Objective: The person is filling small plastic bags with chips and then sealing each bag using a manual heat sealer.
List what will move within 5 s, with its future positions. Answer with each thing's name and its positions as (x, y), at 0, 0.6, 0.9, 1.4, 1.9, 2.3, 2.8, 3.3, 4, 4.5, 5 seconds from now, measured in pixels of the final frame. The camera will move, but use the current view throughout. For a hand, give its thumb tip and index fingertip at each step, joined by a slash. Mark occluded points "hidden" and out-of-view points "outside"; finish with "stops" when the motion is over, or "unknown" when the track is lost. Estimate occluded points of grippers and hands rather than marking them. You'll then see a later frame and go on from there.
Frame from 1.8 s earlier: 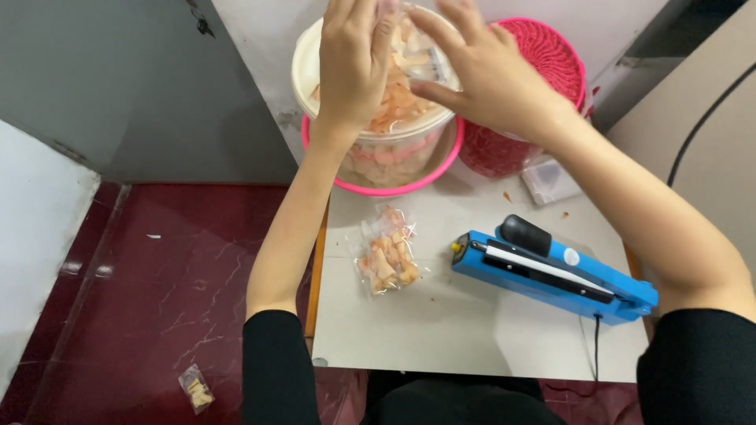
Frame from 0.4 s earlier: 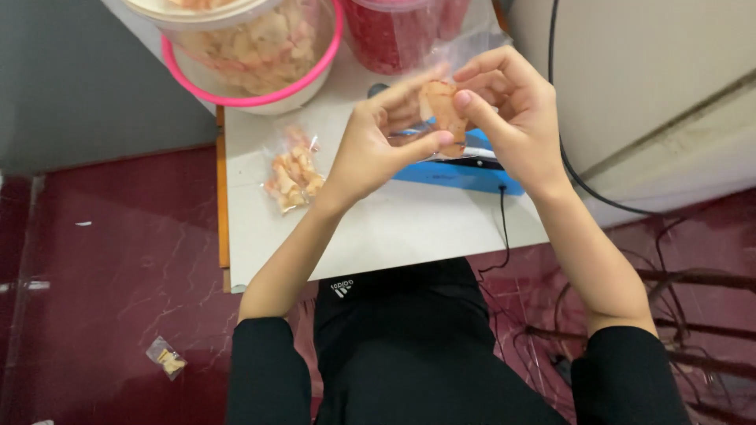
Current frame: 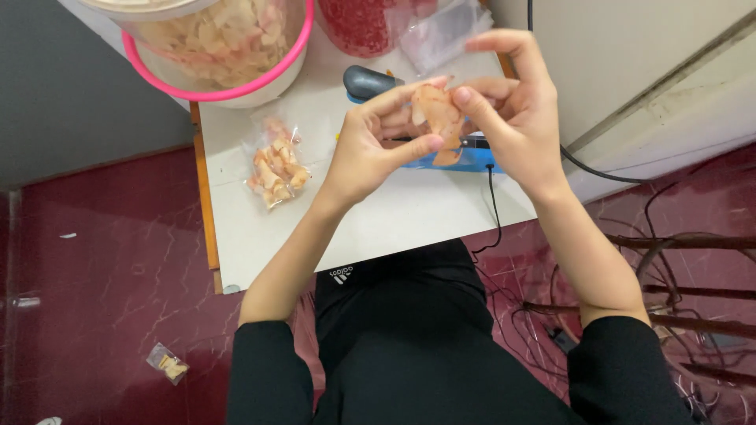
small clear bag of chips: (438, 118) (402, 135) (363, 134) (329, 149) (344, 174) (395, 169) (420, 163) (424, 159) stops
blue heat sealer: (455, 139) (455, 139) (455, 139) (455, 139) (455, 139) (455, 139) (455, 139) (455, 139) (445, 143) (443, 147) (441, 151)
left hand: (445, 141)/(442, 81) (387, 121)/(386, 87) (348, 125)/(315, 90) (314, 137)/(301, 110) (330, 156)/(320, 134) (390, 155)/(384, 131) (390, 140)/(394, 124) (394, 30)/(408, 9) (392, 43)/(391, 35) (384, 58)/(383, 57) (383, 68)/(382, 69)
right hand: (455, 87)/(474, 54) (406, 124)/(420, 69) (365, 130)/(361, 100) (332, 145)/(327, 123) (339, 168)/(335, 142) (397, 166)/(396, 144) (423, 152)/(422, 132) (428, 147)/(423, 131) (427, 150)/(421, 142) stops

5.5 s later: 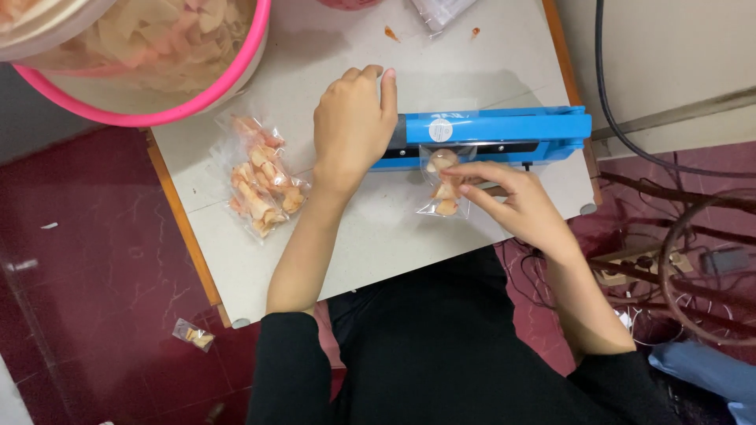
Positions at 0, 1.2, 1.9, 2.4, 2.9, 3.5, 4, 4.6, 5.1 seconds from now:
blue heat sealer: (461, 136) (473, 140) (476, 141) (474, 139) (472, 136) stops
left hand: (386, 73)/(380, 92) (382, 94)/(380, 102) stops
right hand: (462, 188)/(445, 174) (380, 66)/(353, 53) stops

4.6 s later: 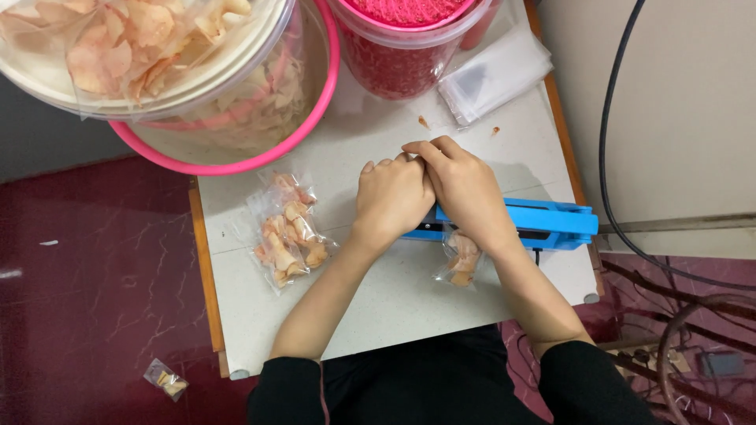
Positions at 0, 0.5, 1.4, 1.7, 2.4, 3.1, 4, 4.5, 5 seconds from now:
small clear bag of chips: (461, 257) (461, 257) (461, 257) (461, 257) (461, 257) (471, 259) (479, 260) (455, 293) (433, 315)
left hand: (422, 176)/(419, 180) (421, 176)/(420, 179) (422, 170)/(421, 166) (450, 192)/(475, 169) (445, 276)/(442, 264) (466, 270)/(471, 265) (448, 250)/(466, 252) (431, 278)/(458, 263) (435, 320)/(429, 272)
right hand: (428, 160)/(406, 149) (429, 161)/(405, 150) (429, 163)/(409, 154) (474, 179)/(475, 158) (495, 276)/(484, 263) (478, 258)/(465, 256) (493, 262)/(468, 243) (462, 306)/(444, 288) (433, 337)/(419, 317)

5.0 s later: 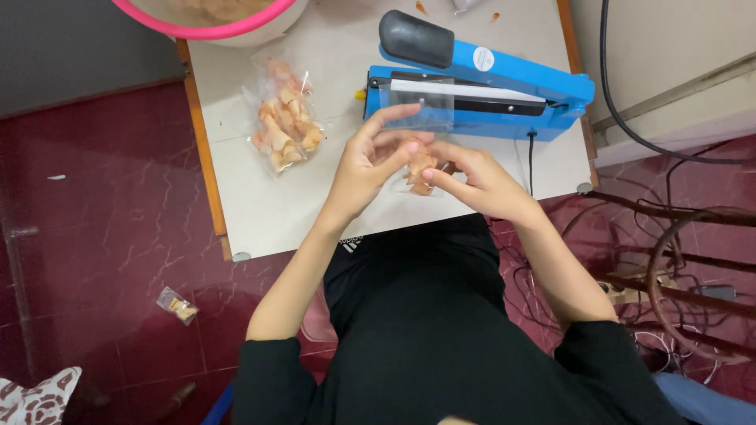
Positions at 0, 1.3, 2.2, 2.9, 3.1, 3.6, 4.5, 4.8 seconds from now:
small clear bag of chips: (421, 153) outside outside outside outside outside outside outside
left hand: (420, 145)/(416, 100) outside outside outside outside outside outside outside
right hand: (419, 172)/(407, 156) outside outside outside outside outside outside outside

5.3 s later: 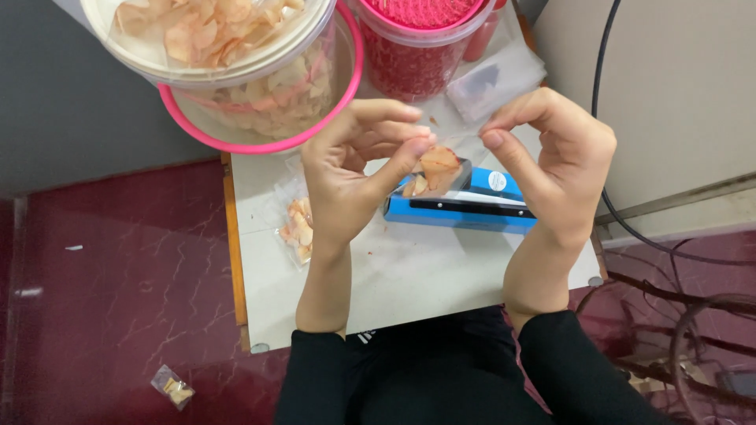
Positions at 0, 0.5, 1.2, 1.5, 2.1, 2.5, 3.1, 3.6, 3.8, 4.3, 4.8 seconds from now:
small clear bag of chips: (437, 163) (426, 174) (424, 181) (421, 184) (426, 197) (469, 204) (447, 157) (439, 165) stops
left hand: (430, 137)/(414, 116) (417, 129)/(423, 122) (441, 161)/(418, 127) (441, 165)/(415, 137) (430, 157)/(408, 129) (463, 199)/(482, 164) (452, 151)/(436, 132) (425, 139)/(417, 137) (405, 129)/(395, 134) (399, 128)/(404, 132) (402, 130)/(398, 137)
right hand: (488, 123)/(497, 131) (463, 141)/(469, 146) (450, 160)/(464, 134) (462, 173)/(491, 157) (458, 164)/(484, 137) (497, 127)/(517, 128) (536, 126)/(494, 95) (475, 113)/(485, 121) (478, 116)/(476, 121) (495, 108)/(484, 125) (487, 116)/(493, 121)

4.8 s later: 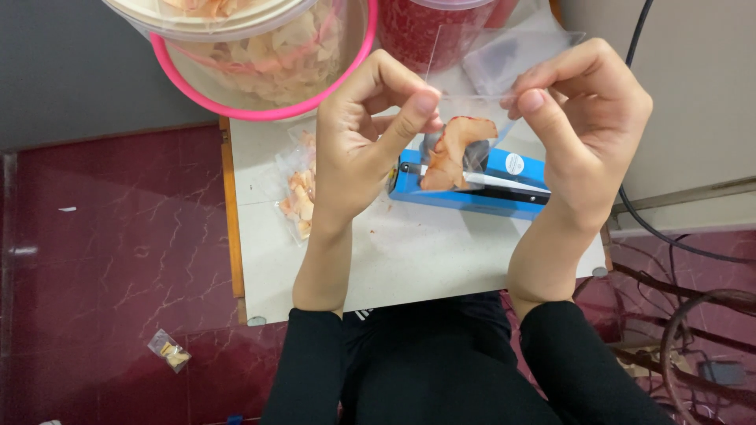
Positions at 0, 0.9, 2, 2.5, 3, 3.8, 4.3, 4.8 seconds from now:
small clear bag of chips: (461, 137) (459, 157) (382, 217) (471, 216) (492, 216) (492, 213) (491, 211) (489, 204)
left hand: (434, 92)/(425, 103) (471, 128)/(450, 126) (371, 185)/(343, 163) (456, 218)/(457, 200) (549, 82)/(520, 92) (489, 100)/(499, 101) (472, 118)/(473, 115) (470, 123)/(465, 117)
right hand: (525, 83)/(530, 91) (481, 118)/(490, 130) (381, 241)/(377, 207) (473, 240)/(477, 204) (502, 234)/(500, 205) (500, 229)/(498, 198) (498, 227)/(495, 197) (541, 168)/(534, 157)

